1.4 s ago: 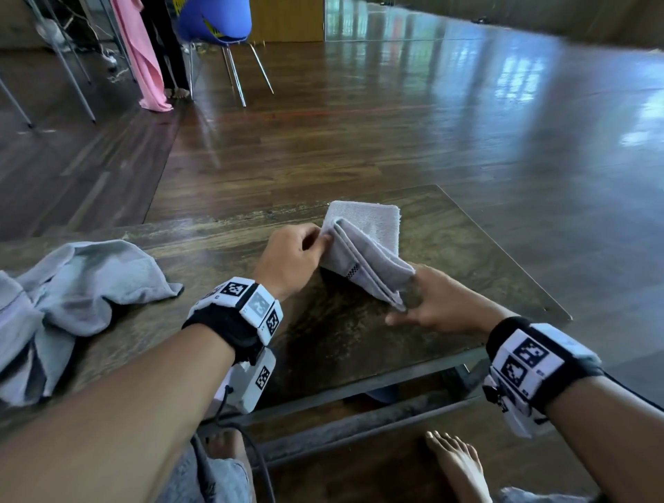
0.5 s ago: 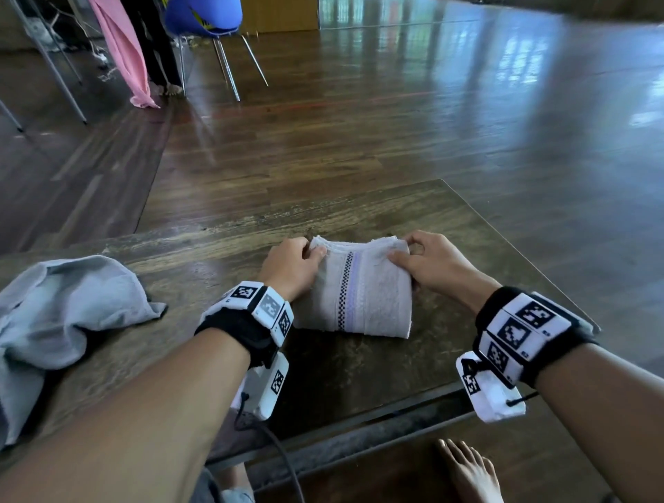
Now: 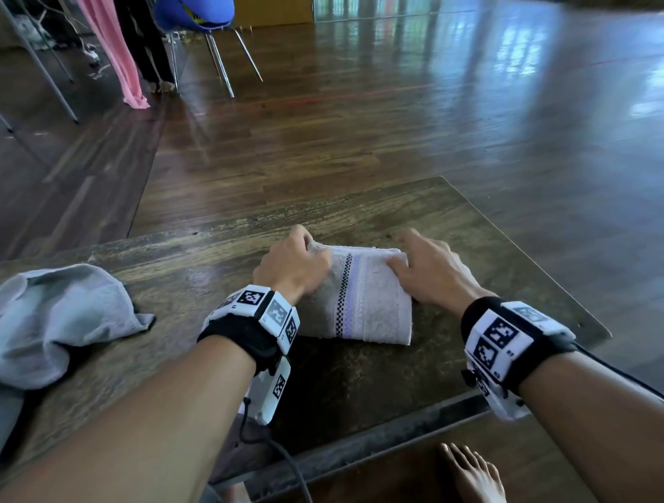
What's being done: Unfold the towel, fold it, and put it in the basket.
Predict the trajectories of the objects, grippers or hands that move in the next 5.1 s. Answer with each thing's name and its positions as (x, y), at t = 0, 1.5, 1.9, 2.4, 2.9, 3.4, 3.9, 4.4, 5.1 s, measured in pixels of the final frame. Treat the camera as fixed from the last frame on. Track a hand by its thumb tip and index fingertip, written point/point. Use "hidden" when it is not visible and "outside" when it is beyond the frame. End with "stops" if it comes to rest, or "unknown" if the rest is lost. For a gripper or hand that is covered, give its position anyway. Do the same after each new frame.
grey striped towel: (356, 294) (362, 297) (363, 294) (357, 280) (357, 284) (352, 287) (353, 288) (355, 286) (353, 315)
left hand: (325, 250)/(316, 250) (326, 250)/(325, 251) (345, 251)/(339, 250) (382, 278)/(365, 252) (377, 289)/(373, 241) (371, 314)/(348, 244) (361, 332)/(341, 244) (360, 326)/(318, 239) (335, 281)/(309, 289)
right hand: (393, 255)/(401, 256) (401, 255)/(407, 261) (406, 258)/(409, 261) (397, 292)/(416, 299) (353, 275)/(366, 243) (348, 287)/(372, 248) (349, 310)/(377, 245) (347, 312)/(389, 244) (366, 294)/(391, 263)

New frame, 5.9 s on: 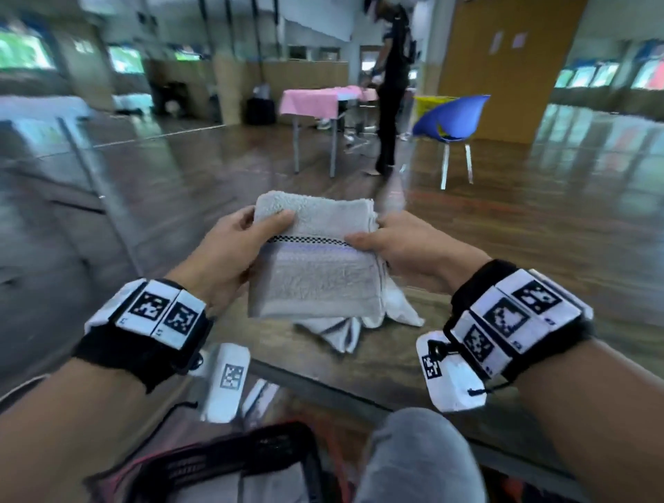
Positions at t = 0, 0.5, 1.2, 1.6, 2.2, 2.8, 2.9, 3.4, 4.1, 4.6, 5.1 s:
grey striped towel: (316, 257) (197, 439) (266, 500) outside outside outside outside outside hidden hidden hidden
grey striped towel: (358, 324) (358, 324) (358, 324) (358, 324) (358, 324) (358, 324) (358, 324) (338, 300) (443, 271) (570, 329) (612, 378)
left hand: (298, 212)/(298, 214) (177, 418)/(172, 432) outside/(237, 488) outside/(243, 480) outside/(292, 472) outside (241, 491)/(243, 500) (313, 320)/(308, 319) (479, 212)/(484, 227) outside/(654, 198) outside/(649, 255)
right hand: (351, 240)/(350, 245) (214, 410)/(223, 409) (278, 484)/(296, 461) outside outside (260, 485)/(266, 491) (256, 460)/(262, 472) (330, 298)/(334, 310) (442, 278)/(450, 281) outside outside

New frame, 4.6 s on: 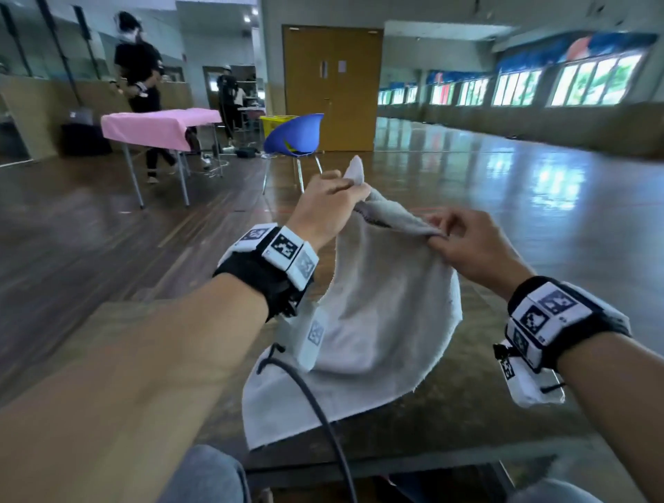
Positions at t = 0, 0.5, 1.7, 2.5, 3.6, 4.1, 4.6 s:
grey striped towel: (376, 316) (408, 349) (371, 348) (364, 403) (332, 269) (347, 314) (374, 356)
left hand: (364, 184)/(366, 204) (398, 226)/(367, 254) (352, 287)/(320, 282) (340, 383)/(330, 382) (280, 256)/(283, 265) (259, 325)/(260, 325) (281, 359)/(283, 362)
right hand: (429, 237)/(442, 238) (456, 288)/(448, 277) (439, 286)/(459, 284) (385, 383)/(413, 386) (378, 245)/(384, 260) (412, 308)/(422, 329) (464, 352)/(466, 378)

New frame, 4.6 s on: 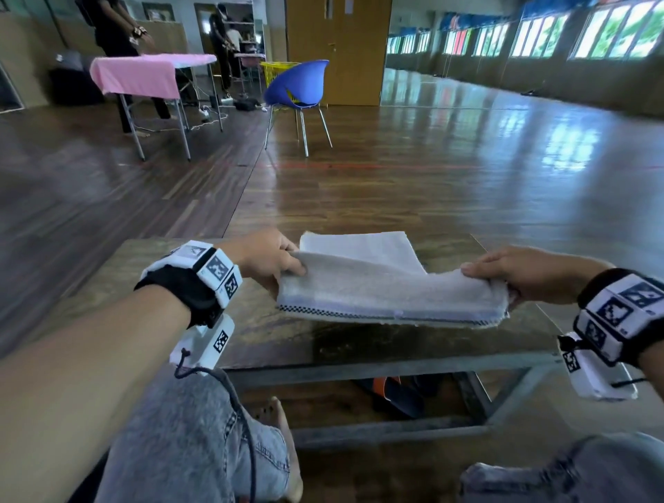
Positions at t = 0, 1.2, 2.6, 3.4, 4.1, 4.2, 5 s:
grey striped towel: (379, 285) (370, 327) (373, 285) (382, 203) (374, 315) (373, 315) (387, 224)
left hand: (301, 273)/(302, 277) (321, 259)/(316, 256) (310, 210)/(306, 202) (301, 163)/(303, 165) (311, 277)/(311, 281) (315, 273)/(314, 278) (317, 226)/(320, 222)
right hand: (459, 269)/(459, 291) (413, 264)/(414, 268) (465, 227)/(454, 221) (486, 167)/(482, 162) (436, 298)/(442, 300) (434, 297)/(441, 299) (459, 235)/(454, 229)

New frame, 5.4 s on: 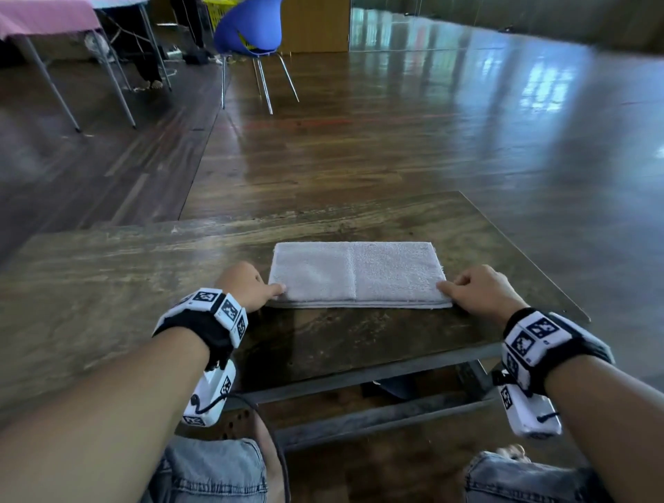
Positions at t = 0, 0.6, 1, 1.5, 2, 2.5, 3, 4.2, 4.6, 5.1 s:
grey striped towel: (357, 274) (352, 279) (352, 307) (352, 307) (352, 307) (352, 307) (351, 307) (402, 300) (403, 307) (402, 315)
left hand: (284, 287)/(256, 296) (298, 286)/(292, 274) (330, 283)/(325, 279) (326, 298)/(318, 267) (307, 297)/(291, 268) (292, 296)/(255, 273) (290, 304)/(258, 308) (446, 358)/(447, 309) (401, 296)/(404, 283) (391, 290)/(384, 265)
right hand: (442, 285)/(460, 305) (405, 283)/(405, 270) (342, 290)/(343, 284) (343, 304)/(354, 269) (376, 300)/(407, 266) (391, 300)/(427, 269) (392, 299)/(418, 269) (450, 306)/(451, 293) (423, 298)/(422, 267) (407, 301)/(420, 268)

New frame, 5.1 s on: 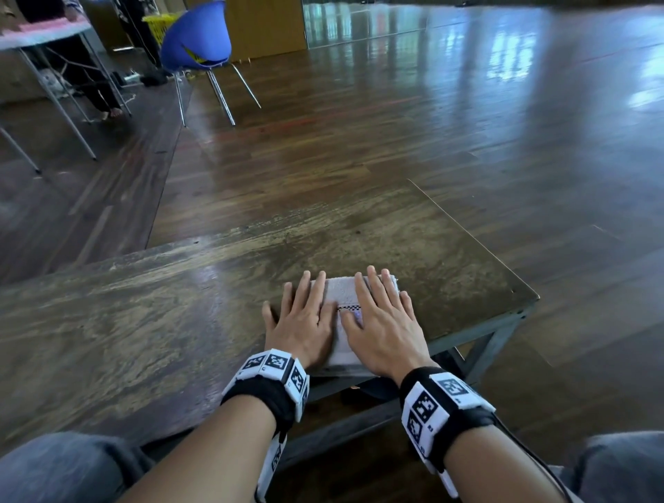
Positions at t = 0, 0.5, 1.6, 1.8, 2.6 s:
grey striped towel: (348, 322) (345, 319) outside outside outside
left hand: (331, 299)/(324, 273) (324, 300)/(297, 292) outside outside outside
right hand: (345, 308)/(359, 270) (341, 309)/(383, 273) outside outside outside

